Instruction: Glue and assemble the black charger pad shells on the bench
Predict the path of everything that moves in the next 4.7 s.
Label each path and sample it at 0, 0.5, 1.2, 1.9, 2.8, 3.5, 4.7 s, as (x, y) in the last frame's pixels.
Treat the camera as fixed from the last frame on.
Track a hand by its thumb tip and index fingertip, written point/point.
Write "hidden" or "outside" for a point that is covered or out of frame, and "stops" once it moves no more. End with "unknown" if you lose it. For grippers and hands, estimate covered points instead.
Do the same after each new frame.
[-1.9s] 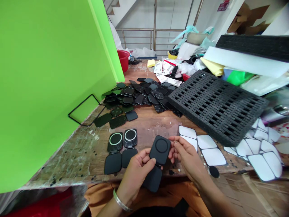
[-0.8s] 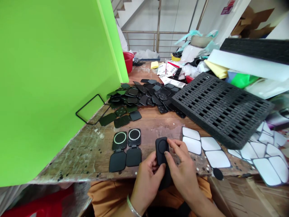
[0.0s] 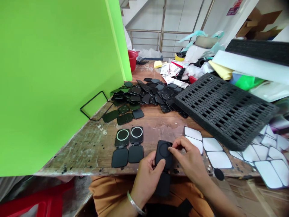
black hinged charger shell: (163, 169) (162, 169) (159, 156) (160, 166) (161, 165) (160, 164) (152, 178)
black cover pad with ring: (164, 154) (163, 160) (177, 158) (170, 158) (170, 158) (169, 156) (162, 169)
left hand: (167, 159)/(168, 154) (170, 157)/(168, 154) (160, 152)/(161, 150) (162, 163)/(165, 161) (163, 163)/(164, 161) (163, 160)/(165, 158) (155, 173)/(160, 172)
right hand: (172, 147)/(175, 151) (176, 169)/(172, 171) (188, 166)/(189, 170) (178, 150)/(177, 150) (178, 150)/(179, 154) (178, 151)/(181, 157) (163, 154)/(166, 167)

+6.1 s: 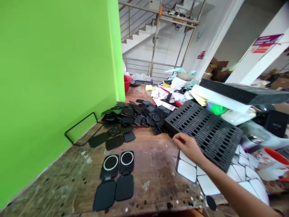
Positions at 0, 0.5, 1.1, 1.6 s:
black hinged charger shell: (107, 180) (107, 180) (110, 178) (113, 177)
right hand: (175, 140)/(174, 142) (157, 137)/(156, 139) (131, 169)/(127, 154) (132, 178)/(130, 157)

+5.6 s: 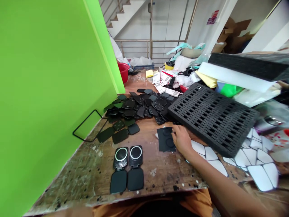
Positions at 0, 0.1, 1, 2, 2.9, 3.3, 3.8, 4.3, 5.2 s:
black cover pad with ring: (165, 133) (165, 136) (169, 135) (159, 141) (155, 156) (154, 157) (155, 156) (163, 159) (178, 141)
black cover pad with ring: (167, 145) (168, 148) (171, 151) (165, 157) (162, 169) (162, 166) (163, 164) (169, 172) (177, 167)
white-backed pad liner sheet: (166, 139) (167, 143) (170, 143) (162, 150) (158, 162) (159, 162) (159, 160) (167, 168) (167, 159)
right hand: (174, 134)/(172, 130) (175, 134)/(173, 134) (171, 129)/(173, 128) (161, 146)/(159, 143) (160, 146)/(164, 150) (160, 154)/(164, 156) (165, 151)/(163, 150) (171, 154)/(164, 158) (181, 143)/(186, 135)

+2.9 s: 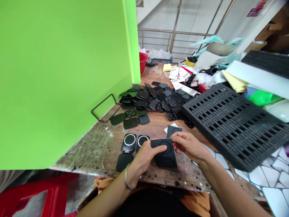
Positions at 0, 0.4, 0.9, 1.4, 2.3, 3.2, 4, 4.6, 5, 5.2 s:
black hinged charger shell: (142, 145) (142, 145) (142, 145) (142, 145) (142, 145) (142, 147) (145, 162) (147, 161) stops
black cover pad with ring: (163, 146) (162, 148) (163, 147) (171, 151) (188, 138) (169, 145) (160, 154) stops
black cover pad with ring: (166, 161) (167, 159) (168, 157) (173, 166) (180, 164) stops
white-backed pad liner sheet: (164, 154) (164, 154) (166, 152) (172, 161) (173, 153) stops
left hand: (168, 147)/(170, 143) (170, 148)/(173, 150) (171, 145)/(171, 144) (170, 142)/(169, 150) (167, 146)/(165, 142) (144, 154)/(143, 140) (150, 160)/(155, 153) (151, 160)/(156, 153) stops
right hand: (170, 138)/(173, 144) (169, 146)/(172, 149) (175, 144)/(173, 143) (179, 149)/(172, 151) (192, 141)/(199, 134) (171, 142)/(171, 145) (161, 151)/(161, 152) stops

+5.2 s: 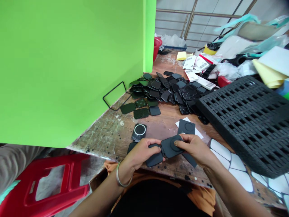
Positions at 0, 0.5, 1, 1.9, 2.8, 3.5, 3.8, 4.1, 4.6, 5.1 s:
black hinged charger shell: (162, 153) (162, 149) (163, 142) (166, 145) (173, 152) (113, 137) stops
black cover pad with ring: (173, 146) (170, 141) (169, 137) (173, 137) (180, 145) (118, 129) stops
black cover pad with ring: (190, 159) (190, 159) (190, 159) (190, 159) (190, 159) (192, 153) (191, 155) (175, 156) (175, 167) (189, 174)
white-backed pad liner sheet: (185, 147) (185, 147) (185, 147) (185, 147) hidden (187, 146) (185, 150) (174, 160) (174, 171) (182, 177)
left hand: (164, 150)/(167, 145) (164, 143)/(166, 141) (164, 138)/(165, 135) (168, 140)/(169, 137) (176, 148)/(174, 146) (112, 133)/(108, 132) unknown
right hand: (174, 143)/(173, 144) (178, 142)/(176, 141) (183, 141)/(176, 133) (186, 134)/(186, 136) (181, 135)/(181, 137) (191, 149)/(194, 143) (191, 150)/(193, 144) (180, 152)/(183, 146) (183, 157)/(177, 156) (194, 165)/(188, 162)

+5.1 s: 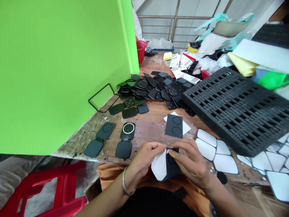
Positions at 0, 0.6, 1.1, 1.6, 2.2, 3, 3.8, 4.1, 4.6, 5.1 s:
black hinged charger shell: (126, 140) (126, 140) (126, 140) (127, 142) (138, 162) (143, 167) (145, 167) (146, 166) (147, 155) (149, 155)
black cover pad with ring: (173, 164) (222, 140) (222, 129) (172, 136) (154, 153) (154, 158) (156, 158) (155, 157) (152, 146) (154, 145)
white-backed pad liner sheet: (162, 165) (174, 145) (222, 157) stops
left hand: (170, 145)/(167, 154) (168, 138)/(166, 142) (194, 142)/(191, 134) (129, 144)/(121, 132) (139, 161)/(148, 155) (142, 169)/(155, 162) (147, 166)/(156, 163) (149, 164)/(156, 161) (149, 155)/(155, 148) (152, 153)/(157, 148)
right hand: (178, 154)/(170, 152) (241, 144)/(244, 144) (226, 138)/(244, 124) (177, 140)/(179, 141) (157, 148)/(163, 151) (157, 153)/(163, 155) (158, 152)/(164, 154) (158, 151)/(163, 154) (166, 144)/(160, 141) (166, 140)/(163, 134)

